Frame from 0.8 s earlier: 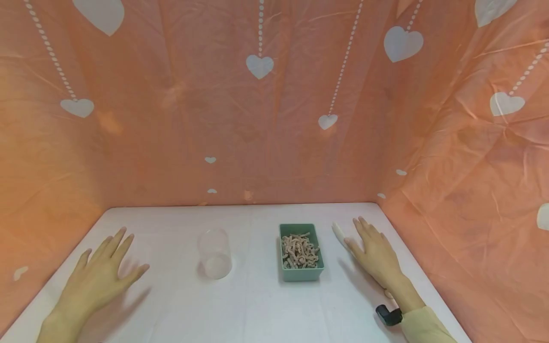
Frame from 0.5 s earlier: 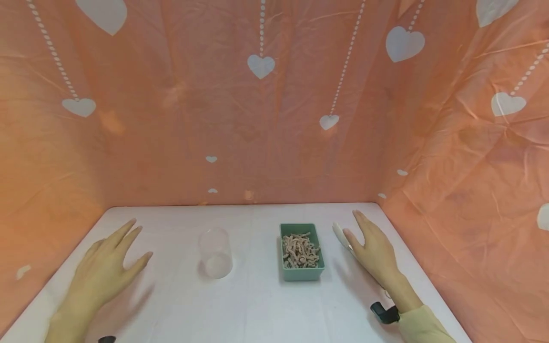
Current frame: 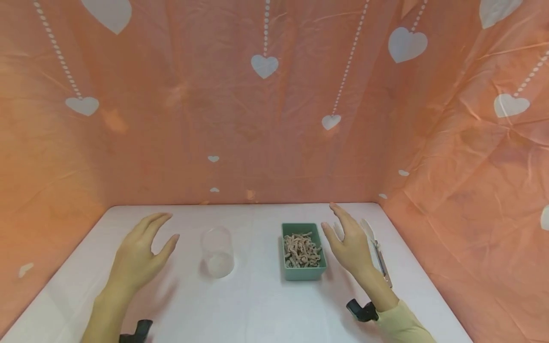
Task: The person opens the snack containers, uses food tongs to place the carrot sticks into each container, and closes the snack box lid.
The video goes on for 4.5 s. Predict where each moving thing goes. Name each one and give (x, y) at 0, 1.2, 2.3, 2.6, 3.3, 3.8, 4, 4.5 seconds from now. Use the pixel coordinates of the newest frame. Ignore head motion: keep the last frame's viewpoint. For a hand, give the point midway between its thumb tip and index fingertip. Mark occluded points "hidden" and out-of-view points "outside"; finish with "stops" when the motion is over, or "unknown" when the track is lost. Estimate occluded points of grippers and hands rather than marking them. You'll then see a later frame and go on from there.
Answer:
left hand: (171, 227) (215, 237) (215, 238) (216, 237) (212, 242) (214, 241) (215, 240) (209, 238)
right hand: (324, 215) (233, 247) (221, 249) stops

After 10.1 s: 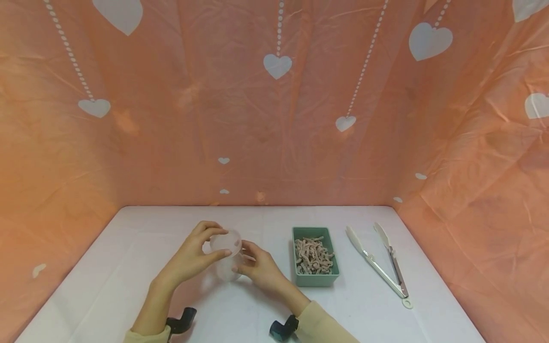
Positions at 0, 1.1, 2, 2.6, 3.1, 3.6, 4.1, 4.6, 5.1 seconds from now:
clear round plastic lid: (226, 242) (225, 242) (224, 234) (193, 231) (181, 250) (186, 258) (186, 259) (187, 259) hidden
left hand: (226, 244) (223, 243) (220, 237) (194, 232) (181, 247) (185, 259) (183, 264) (189, 256) (205, 243)

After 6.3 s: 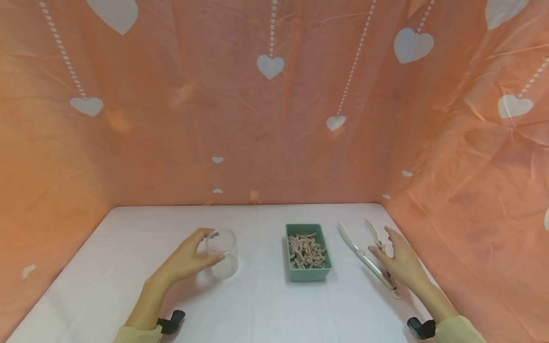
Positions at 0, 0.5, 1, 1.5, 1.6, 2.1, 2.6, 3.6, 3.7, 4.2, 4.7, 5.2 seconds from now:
white-tipped metal food tongs: (374, 256) (373, 258) (372, 257) (374, 252) (376, 251) (378, 240) (373, 239) (343, 243) (342, 244) (337, 243) stops
right hand: (375, 239) (372, 254) (372, 255) (376, 251) (378, 250) (378, 243) (373, 241) (344, 248) (343, 247) (337, 246) stops

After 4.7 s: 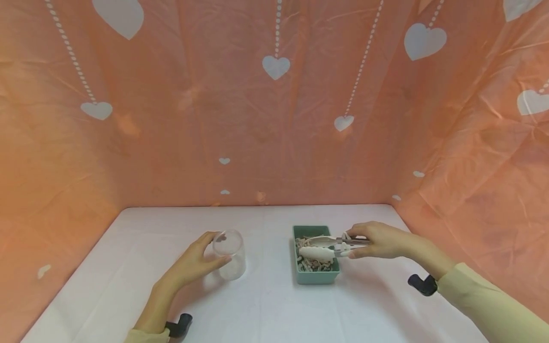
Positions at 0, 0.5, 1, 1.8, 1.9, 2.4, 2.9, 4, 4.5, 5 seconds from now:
white-tipped metal food tongs: (341, 247) (344, 249) (346, 250) (348, 241) (347, 239) (332, 227) (305, 220) (266, 238) (263, 240) (268, 239)
small bunch of brownish dried carrot sticks: hidden (306, 245) (308, 242) (311, 226) (309, 225) (296, 211) (267, 206) (229, 234) (225, 252) (232, 270)
right hand: (343, 249) (345, 251) (349, 255) (353, 247) (352, 246) (339, 237) (311, 228) (271, 241) (268, 243) (273, 242)

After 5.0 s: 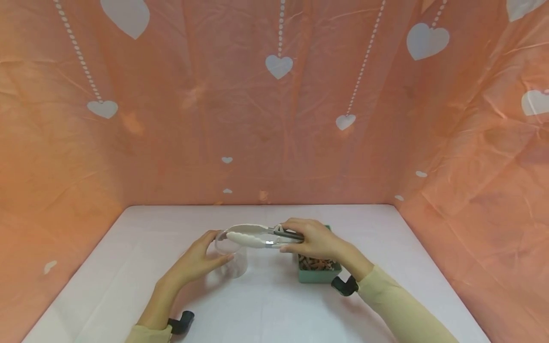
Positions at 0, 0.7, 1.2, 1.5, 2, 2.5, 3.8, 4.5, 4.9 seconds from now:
white-tipped metal food tongs: (269, 237) (311, 225) (334, 229) (342, 238) (345, 247) (341, 244) (340, 244) (347, 247) (352, 245)
right hand: (275, 240) (315, 230) (339, 234) (346, 241) (348, 248) (341, 245) (343, 246) (352, 248) (357, 247)

